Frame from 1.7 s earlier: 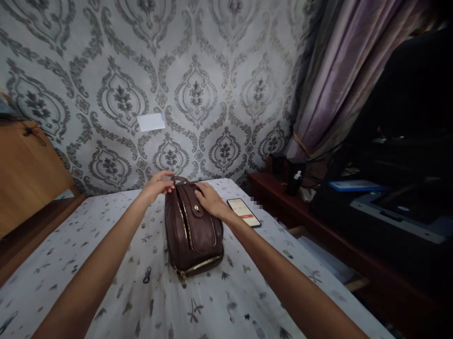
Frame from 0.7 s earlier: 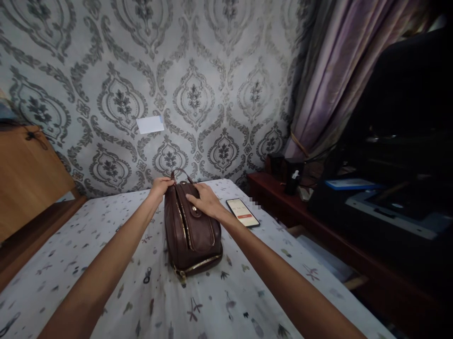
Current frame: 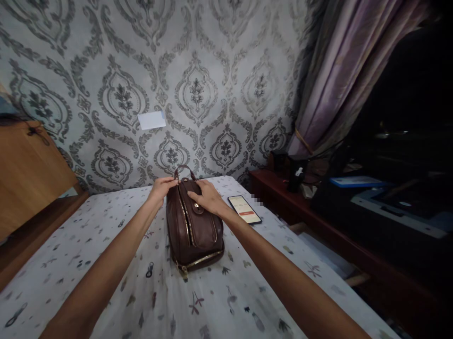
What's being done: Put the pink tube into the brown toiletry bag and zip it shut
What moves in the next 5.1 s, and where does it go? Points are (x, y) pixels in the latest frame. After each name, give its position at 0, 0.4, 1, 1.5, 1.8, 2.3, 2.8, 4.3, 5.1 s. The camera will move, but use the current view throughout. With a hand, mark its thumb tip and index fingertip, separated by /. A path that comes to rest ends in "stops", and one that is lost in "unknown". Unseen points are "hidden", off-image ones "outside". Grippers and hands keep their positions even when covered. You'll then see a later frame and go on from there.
left hand: (182, 181)/(178, 182) (180, 183)/(180, 185) (188, 190)/(200, 191) (186, 187)/(198, 185) (184, 188)/(197, 188) (182, 186)/(196, 186) (182, 187)/(195, 189) (193, 180)/(192, 182) (193, 180)/(194, 184)
right hand: (187, 192)/(191, 186) (188, 191)/(191, 184) (205, 197)/(196, 188) (204, 199)/(196, 189) (205, 199)/(196, 190) (204, 200)/(197, 196) (201, 197)/(196, 193) (204, 199)/(198, 190) (199, 195)/(195, 189)

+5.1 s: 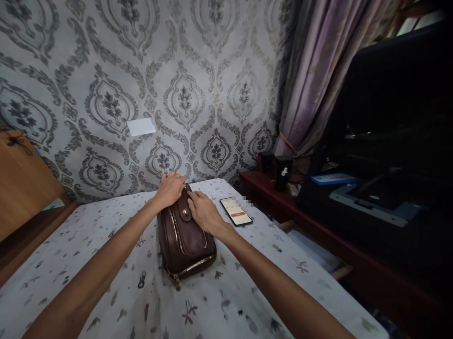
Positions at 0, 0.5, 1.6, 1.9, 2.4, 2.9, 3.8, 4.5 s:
right hand: (190, 199)/(186, 193) (189, 197)/(188, 194) (190, 198)/(181, 198) (194, 198)/(186, 198) (196, 199)/(189, 202) (195, 202)/(190, 200) (194, 199)/(186, 194) (194, 201)/(188, 200)

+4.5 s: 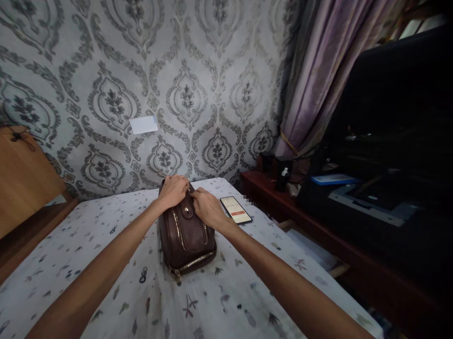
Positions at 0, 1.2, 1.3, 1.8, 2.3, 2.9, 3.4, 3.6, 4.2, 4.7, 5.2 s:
left hand: (186, 186)/(187, 189) (187, 186)/(188, 189) (187, 186)/(188, 190) (187, 186)/(188, 190) (189, 188)/(189, 192) (166, 184)/(167, 190) (171, 186)/(169, 188) (171, 185)/(169, 187) (171, 185)/(169, 188) (172, 190)/(172, 191) (172, 192)/(174, 187)
right hand: (196, 199)/(189, 198) (196, 203)/(190, 201) (196, 203)/(189, 202) (200, 203)/(193, 193) (196, 203)/(191, 197) (198, 208)/(195, 197) (201, 212)/(196, 198) (199, 218)/(191, 204) (190, 225)/(184, 212) (189, 225)/(184, 212) (197, 223)/(193, 208)

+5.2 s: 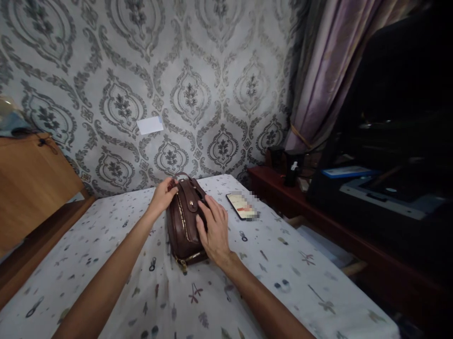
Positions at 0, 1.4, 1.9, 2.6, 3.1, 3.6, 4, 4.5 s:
left hand: (177, 188)/(179, 183) (197, 188)/(198, 193) (198, 190)/(198, 195) (176, 190)/(175, 189) (175, 189)/(172, 189) (176, 191)/(171, 192) (178, 197)/(172, 199) (180, 197)/(177, 193)
right hand: (200, 216)/(197, 202) (204, 216)/(199, 198) (203, 214)/(198, 200) (184, 229)/(186, 210) (185, 230)/(182, 217) (185, 230)/(182, 217) (185, 229)/(182, 217) (195, 221)/(191, 207)

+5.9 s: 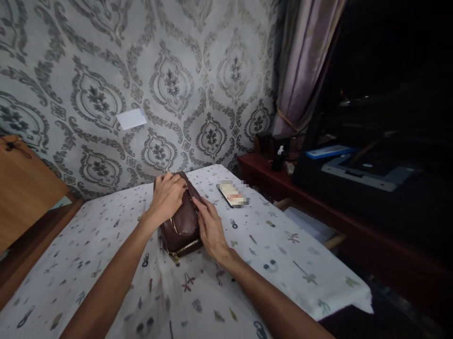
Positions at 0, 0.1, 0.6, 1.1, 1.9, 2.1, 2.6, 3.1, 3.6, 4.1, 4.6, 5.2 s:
left hand: (182, 187)/(186, 191) (184, 188)/(187, 192) (185, 191)/(189, 196) (188, 195)/(192, 200) (167, 193)/(167, 193) (166, 193)/(166, 194) (167, 195)/(168, 194) (165, 195)/(162, 194) (166, 198)/(164, 197) (168, 202)/(165, 202) (168, 200)/(166, 187) (188, 195)/(191, 197)
right hand: (201, 213)/(192, 198) (201, 214)/(192, 197) (199, 213)/(195, 196) (200, 212)/(196, 195) (198, 214)/(191, 205) (199, 214)/(194, 202) (185, 230)/(176, 217) (184, 231)/(172, 222) (184, 230)/(172, 221) (185, 227)/(175, 218) (196, 219)/(191, 206) (199, 211)/(201, 199)

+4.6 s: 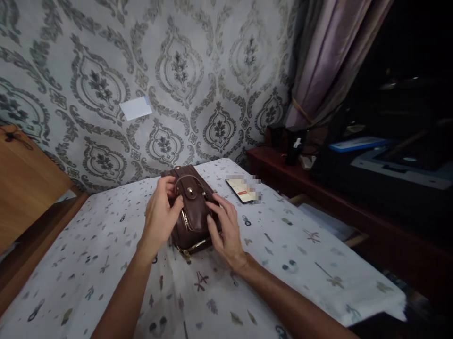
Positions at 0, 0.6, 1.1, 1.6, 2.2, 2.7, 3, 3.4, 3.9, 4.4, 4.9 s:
left hand: (179, 196)/(177, 181) (202, 191)/(204, 193) (198, 190)/(203, 194) (201, 192)/(202, 195) (206, 201)/(208, 206) (207, 203)/(207, 211) (209, 203)/(211, 211) (172, 194)/(173, 190) (180, 200)/(180, 201) (181, 204)/(179, 205) (183, 214)/(182, 216)
right hand: (211, 217)/(205, 203) (213, 208)/(214, 195) (210, 211)/(214, 193) (214, 209)/(213, 194) (216, 207)/(213, 193) (208, 215)/(214, 191) (205, 216)/(213, 190) (211, 209)/(214, 191) (195, 226)/(206, 196) (192, 227)/(202, 196) (192, 227)/(202, 199)

